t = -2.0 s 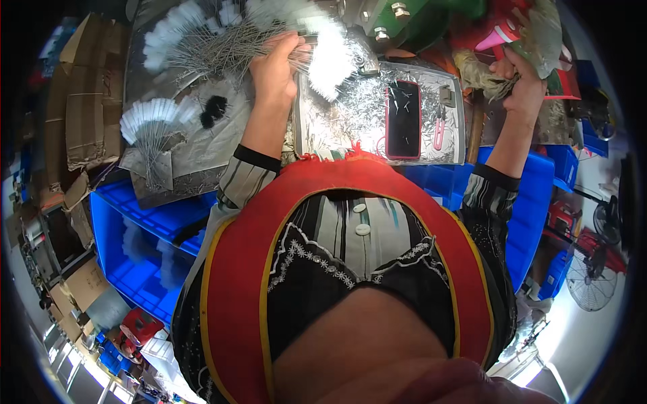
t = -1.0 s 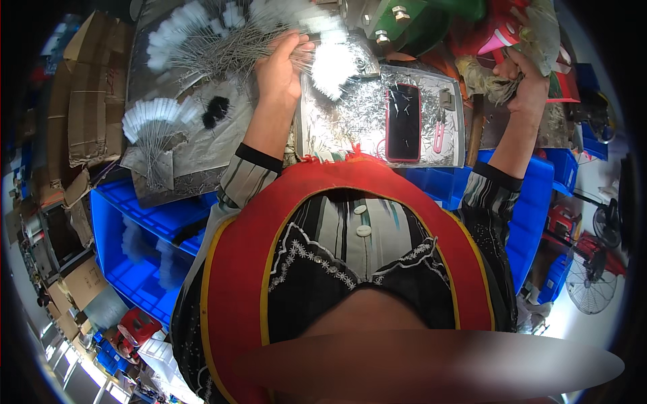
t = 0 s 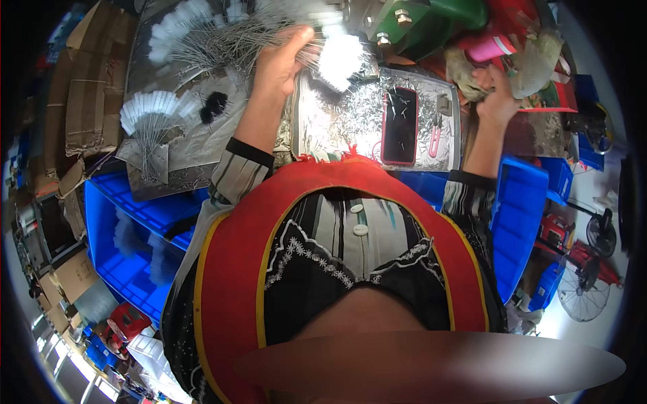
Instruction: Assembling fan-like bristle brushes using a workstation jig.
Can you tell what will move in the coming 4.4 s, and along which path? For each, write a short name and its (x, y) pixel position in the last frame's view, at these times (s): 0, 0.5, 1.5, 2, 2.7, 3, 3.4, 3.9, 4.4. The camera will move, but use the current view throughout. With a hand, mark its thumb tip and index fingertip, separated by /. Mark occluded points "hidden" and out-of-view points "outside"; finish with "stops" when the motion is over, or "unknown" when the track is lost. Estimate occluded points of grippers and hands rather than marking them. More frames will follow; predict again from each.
large bunch of white wire-stem brushes: (301, 42) (299, 43) (292, 31) (284, 40) (286, 40) (289, 40) (291, 38) (296, 39) (290, 41)
red handwheel with cloth-wrapped rim: (502, 42) (509, 48) (502, 28) (505, 27) (505, 27) (505, 27) (505, 27) (505, 27) (503, 34)
left hand: (302, 30)/(301, 27) (303, 42)/(302, 37) (301, 40)/(299, 35) (308, 47)/(305, 40) (308, 49)/(305, 43) (308, 51)/(307, 45) (306, 46)/(305, 41) (306, 45)/(302, 39) (301, 45)/(295, 37)
right hand: (495, 66)/(494, 80) (507, 59)/(508, 73) (486, 71)/(486, 63) unknown

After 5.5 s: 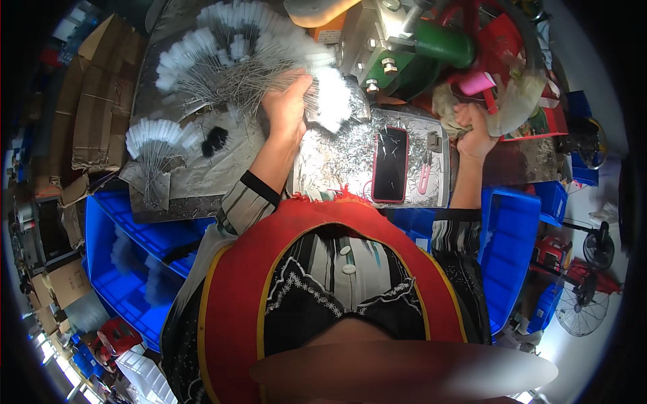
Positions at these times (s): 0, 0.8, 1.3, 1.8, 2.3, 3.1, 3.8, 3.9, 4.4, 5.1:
left hand: (308, 77)/(303, 70) (294, 83)/(290, 75) (303, 78)/(299, 70) (302, 74)/(297, 69) (298, 79)/(292, 69) (300, 76)/(294, 67) (303, 68)/(293, 61) (303, 69)/(294, 61) (292, 70)/(284, 64) (306, 70)/(299, 63)
right hand: (473, 102)/(478, 97) (488, 97)/(487, 108) (481, 101)/(479, 110) (491, 93)/(491, 107) (485, 97)/(485, 113) (478, 103)/(476, 114) (485, 96)/(485, 103) (476, 100)/(476, 102) (491, 91)/(490, 101) (483, 98)/(484, 114)

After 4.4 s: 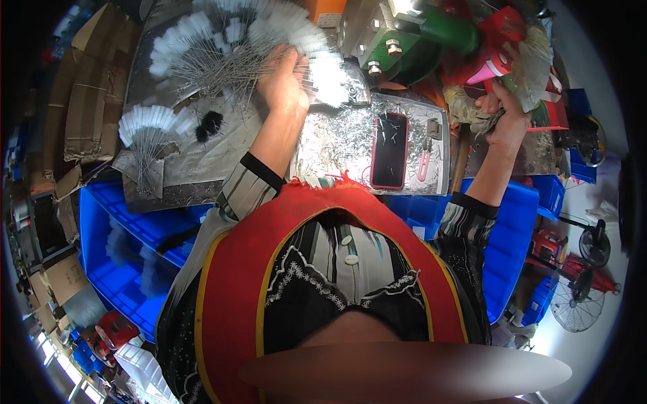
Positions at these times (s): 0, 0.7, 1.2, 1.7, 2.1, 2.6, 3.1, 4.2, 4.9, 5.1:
left hand: (293, 52)/(285, 46) (308, 53)/(301, 46) (303, 56)/(298, 49) (309, 53)/(304, 47) (298, 57)/(295, 49) (299, 58)/(293, 49) (301, 58)/(296, 49) (305, 54)/(297, 45) (296, 52)/(287, 46) (296, 51)/(288, 46)
right hand: (498, 83)/(497, 93) (489, 89)/(489, 105) (493, 88)/(489, 96) (488, 90)/(488, 101) (495, 88)/(493, 96) (487, 94)/(483, 108) (500, 83)/(501, 97) (497, 83)/(499, 99) (500, 82)/(501, 97) (492, 86)/(491, 100)

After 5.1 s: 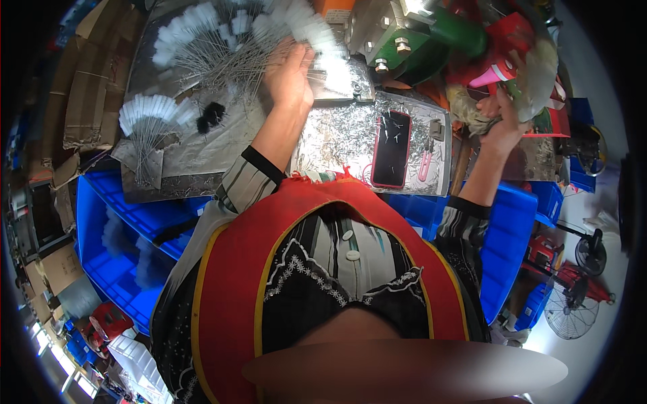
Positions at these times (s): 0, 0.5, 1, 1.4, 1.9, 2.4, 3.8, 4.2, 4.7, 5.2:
left hand: (302, 45)/(295, 39) (316, 51)/(311, 45) (314, 49)/(309, 46) (310, 46)/(307, 45) (311, 45)/(308, 44) (313, 46)/(312, 44) (297, 41)/(297, 40) (315, 51)/(313, 48) (299, 50)/(301, 49) (304, 50)/(303, 48)

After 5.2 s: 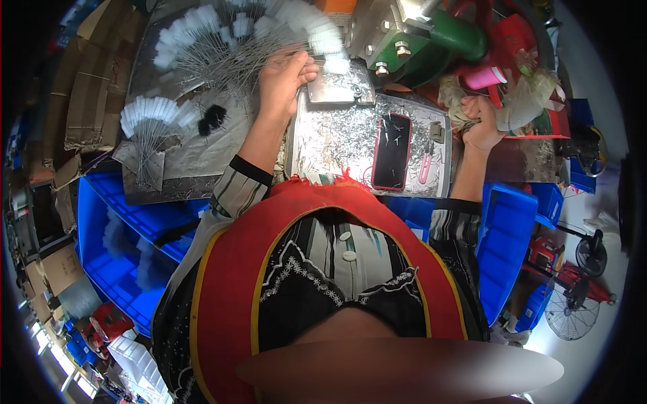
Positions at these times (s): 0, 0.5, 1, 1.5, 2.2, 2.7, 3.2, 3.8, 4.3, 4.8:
large bunch of white wire-stem brushes: (288, 37) (290, 38) (290, 38) (285, 46) (278, 58) (279, 53) (272, 47) (162, 118) (175, 133) (160, 136)
right hand: (485, 98)/(486, 100) (499, 91)/(498, 99) (493, 95)/(490, 106) (502, 89)/(503, 104) (469, 102)/(468, 99) (302, 120)/(295, 114) (251, 113)/(257, 106) (227, 144)/(215, 122) (203, 23)/outside (176, 5)/(187, 36)

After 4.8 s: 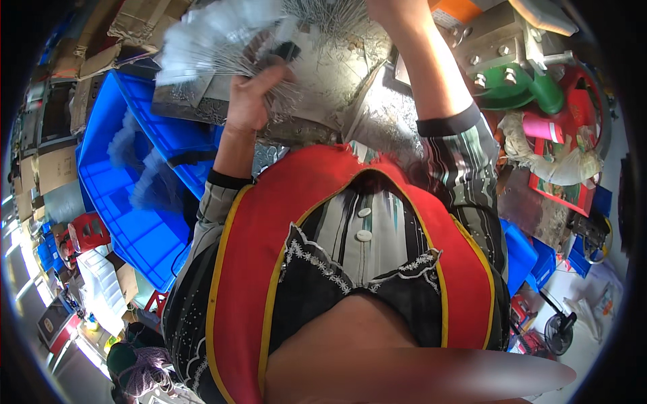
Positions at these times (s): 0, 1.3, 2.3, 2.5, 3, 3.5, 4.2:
large bunch of white wire-stem brushes: (231, 45) (211, 25) (179, 16) (171, 19) (228, 34) (186, 29) (116, 172)
small fan of white wire-stem brushes: hidden hidden (181, 33) (174, 35) (220, 42) (177, 41) (116, 176)
left hand: (283, 70)/(272, 42) (208, 53)/(184, 41) (184, 65)/(156, 52) (191, 60)/(172, 46) (251, 60)/(217, 46) (225, 59)/(169, 50) (128, 158)/(131, 159)
right hand: outside (383, 98)/(389, 98) (330, 52)/(341, 46) (297, 48)/(303, 39) (242, 56)/(235, 43) (211, 49)/(224, 48) (307, 81)/(307, 86)

